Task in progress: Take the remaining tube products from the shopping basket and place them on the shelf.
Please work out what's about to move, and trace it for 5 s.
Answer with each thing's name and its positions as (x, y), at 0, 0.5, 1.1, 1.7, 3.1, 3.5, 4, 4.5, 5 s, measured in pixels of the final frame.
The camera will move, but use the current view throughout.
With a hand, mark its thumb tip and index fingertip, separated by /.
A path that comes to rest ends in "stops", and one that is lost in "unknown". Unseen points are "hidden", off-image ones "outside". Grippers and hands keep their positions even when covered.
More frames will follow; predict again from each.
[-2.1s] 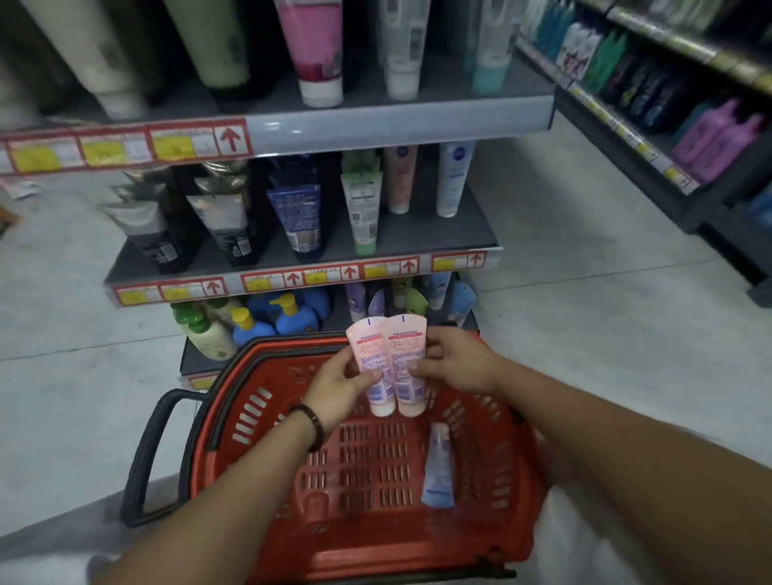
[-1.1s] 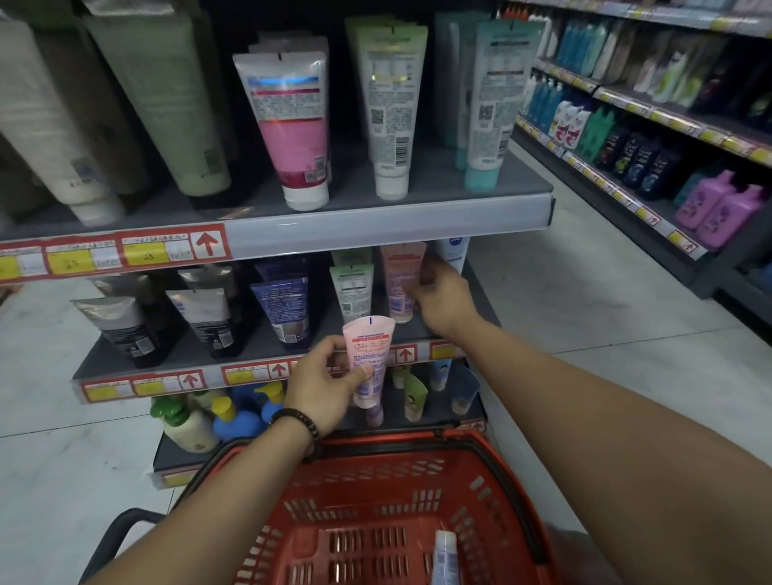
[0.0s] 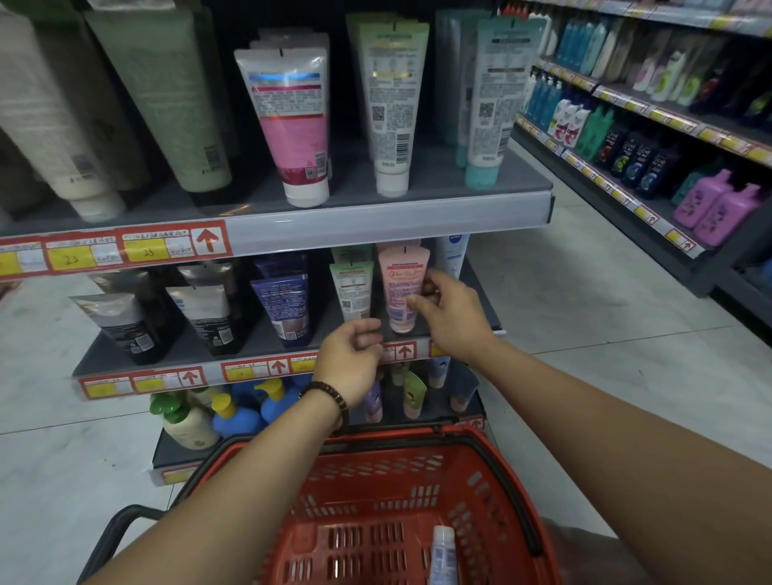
light blue Nivea tube: (443, 560) (443, 560) (443, 560) (448, 549) (462, 292) (468, 279) stops
left hand: (375, 347)/(378, 323) (399, 350)/(395, 321) (375, 548)/(381, 552) outside (446, 304)/(447, 284) (449, 304)/(448, 266) (458, 340)/(445, 282) (479, 334)/(458, 290) (470, 340)/(448, 291)
right hand: (412, 296)/(412, 286) (415, 302)/(423, 288) (430, 552)/(430, 545) (414, 573)/(423, 573) (469, 305)/(462, 271) (472, 290)/(476, 269) (474, 307)/(467, 280) (471, 302)/(471, 284) (466, 306)/(472, 281)

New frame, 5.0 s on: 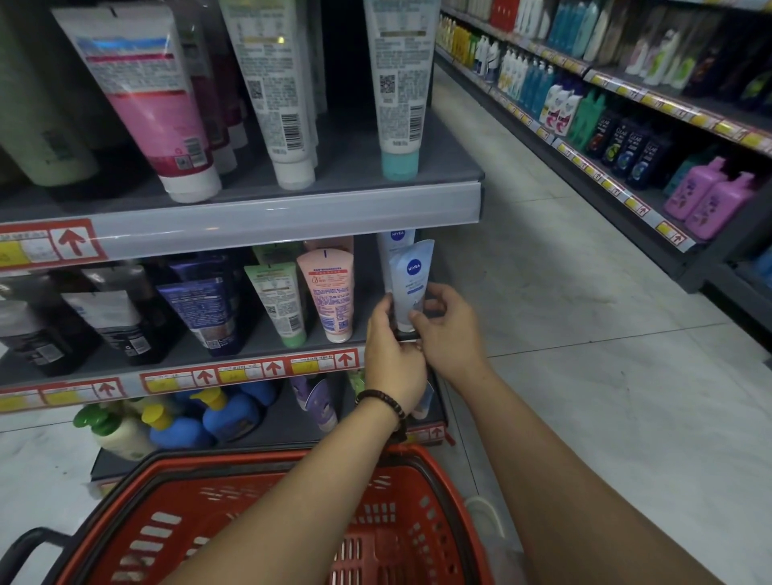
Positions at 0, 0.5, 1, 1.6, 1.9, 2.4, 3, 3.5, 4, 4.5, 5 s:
pink Nivea tube: (329, 293) (329, 293) (329, 293) (330, 290) (332, 292) (338, 291) (281, 341) (262, 339) (263, 329) (257, 326) (269, 326)
pink Nivea tube: (329, 244) (329, 244) (329, 244) (329, 244) (329, 244) (329, 244) (329, 244) (330, 272) stops
left hand: (412, 349)/(392, 293) (408, 351)/(392, 285) (407, 348)/(396, 289) (355, 318)/(327, 315) (353, 311)/(307, 306) (352, 304)/(317, 306) (307, 361)/(280, 347) (288, 366)/(261, 350) (285, 356)/(257, 341) (282, 353)/(255, 337) (286, 360)/(265, 334)
right hand: (410, 310)/(419, 283) (414, 316)/(417, 296) (410, 314)/(419, 298) (408, 314)/(416, 308) (379, 330)/(378, 330) (371, 330)/(373, 328) (344, 307)/(365, 276) (326, 291)/(345, 281) (324, 302)/(350, 284) (322, 304)/(354, 289) (322, 304)/(355, 291)

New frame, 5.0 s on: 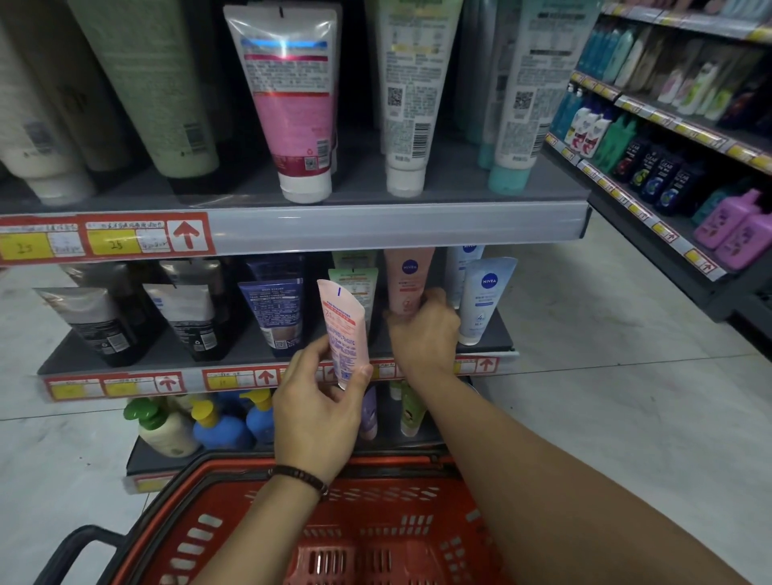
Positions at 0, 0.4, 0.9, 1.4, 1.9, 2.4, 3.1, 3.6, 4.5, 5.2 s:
pink Nivea tube: (346, 330) (349, 331) (354, 330) (410, 308) (409, 306) (415, 303) stops
pink Nivea tube: (407, 281) (408, 281) (411, 283) (408, 263) stops
green and white tube: (361, 289) (361, 289) (361, 289) (361, 289) (361, 289) (361, 289) (361, 289) (361, 289) (250, 372) (241, 381)
green and white tube: (355, 259) (355, 259) (355, 259) (355, 259) (355, 259) (355, 259) (355, 259) (355, 259) (349, 287) (353, 282)
left hand: (362, 366)/(341, 338) (365, 366)/(348, 335) (368, 365)/(341, 333) (392, 340)/(394, 310) (386, 347)/(390, 303) (408, 354)/(400, 303) (406, 358)/(405, 307) (377, 330)/(335, 323) (282, 395)/(265, 374) (276, 415)/(270, 381)
right hand: (386, 310)/(419, 300) (392, 310)/(421, 302) (400, 314)/(424, 300) (422, 336)/(419, 324) (428, 339)/(415, 306) (427, 345)/(424, 298) (425, 345)/(420, 298) (430, 352)/(421, 340) (348, 315)/(365, 298) (346, 313)/(369, 300)

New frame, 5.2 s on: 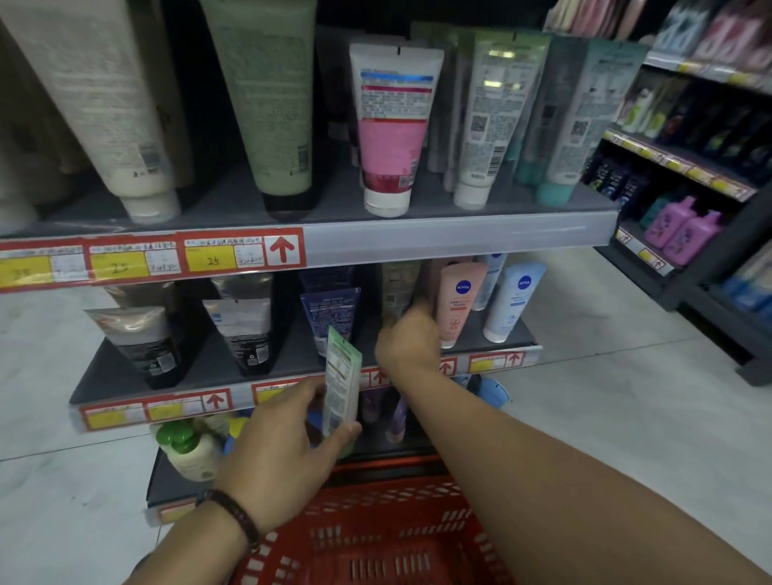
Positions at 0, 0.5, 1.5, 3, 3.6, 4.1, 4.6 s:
green and white tube: (341, 386) (349, 391) (334, 381) (371, 353) (405, 311) stops
green and white tube: (398, 289) (396, 289) (391, 289) (394, 272) stops
left hand: (358, 419)/(344, 387) (366, 426)/(350, 387) (350, 412)/(339, 376) (351, 384)/(353, 342) (321, 377)/(343, 393) (327, 385)/(350, 399) (326, 384)/(322, 357)
right hand: (389, 319)/(407, 306) (380, 307)/(409, 307) (374, 313)/(406, 305) (362, 369)/(377, 344) (390, 318)/(419, 305) (388, 318)/(414, 305) (346, 338)/(362, 318)

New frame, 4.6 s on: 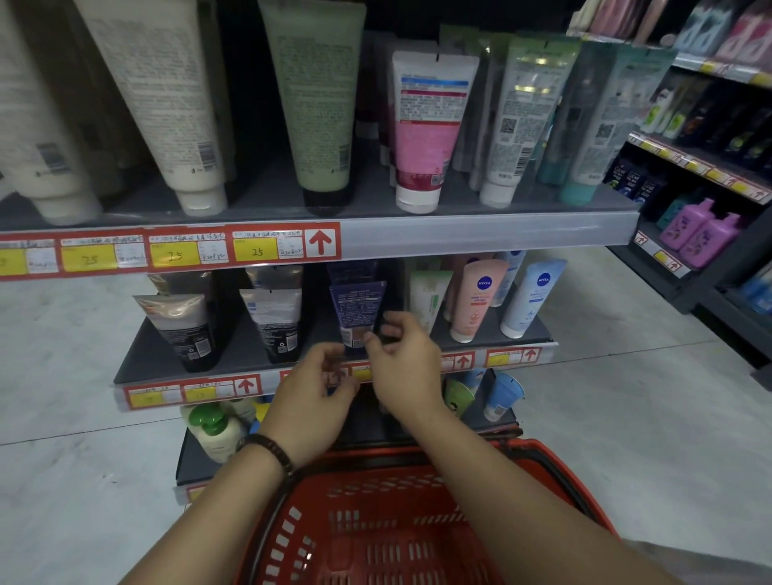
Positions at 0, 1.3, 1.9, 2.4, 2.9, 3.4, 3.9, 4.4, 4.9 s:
dark blue Nivea Men tube: (357, 312) (297, 349) (283, 348) (284, 345) (281, 344) (284, 343) (338, 346) (344, 337) (358, 306)
dark blue Nivea Men tube: (353, 271) (354, 287) (351, 288) (350, 292) (357, 293) (354, 292) (355, 274) stops
left hand: (354, 372)/(350, 346) (304, 360)/(298, 350) (289, 355)/(286, 345) (291, 354)/(286, 342) (288, 354)/(283, 342) (289, 352)/(285, 342) (354, 387)/(325, 352) (340, 391)/(336, 343) (307, 378)/(307, 359)
right hand: (372, 329)/(387, 311) (344, 295)/(356, 286) (343, 308)/(365, 305) (334, 317)/(368, 308) (335, 319)/(374, 315) (347, 324)/(364, 324) (335, 348)/(351, 362) (315, 377)/(342, 339) (336, 324)/(384, 297)

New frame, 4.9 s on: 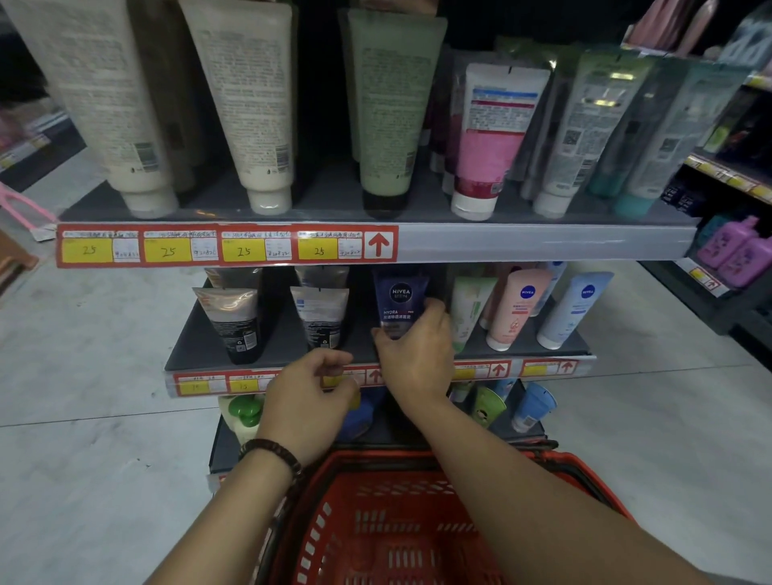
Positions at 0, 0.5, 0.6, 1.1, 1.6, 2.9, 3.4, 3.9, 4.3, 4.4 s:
silver and black tube: (321, 317) (321, 317) (321, 317) (321, 317) (298, 333) (212, 357) (219, 356) stops
silver and black tube: (321, 276) (321, 276) (321, 276) (321, 276) (321, 276) (325, 294) (327, 296) (331, 295) stops
left hand: (351, 375)/(350, 357) (348, 366)/(346, 354) (344, 366)/(338, 351) (320, 348)/(288, 310) (294, 333)/(285, 319) (206, 357)/(195, 347) (214, 356)/(202, 346) stops
right hand: (377, 324)/(425, 300) (377, 329)/(424, 303) (375, 334)/(424, 306) (346, 336)/(359, 306) (327, 337)/(321, 315) (311, 315)/(337, 308) (319, 321)/(335, 310) (310, 323)/(337, 317) stops

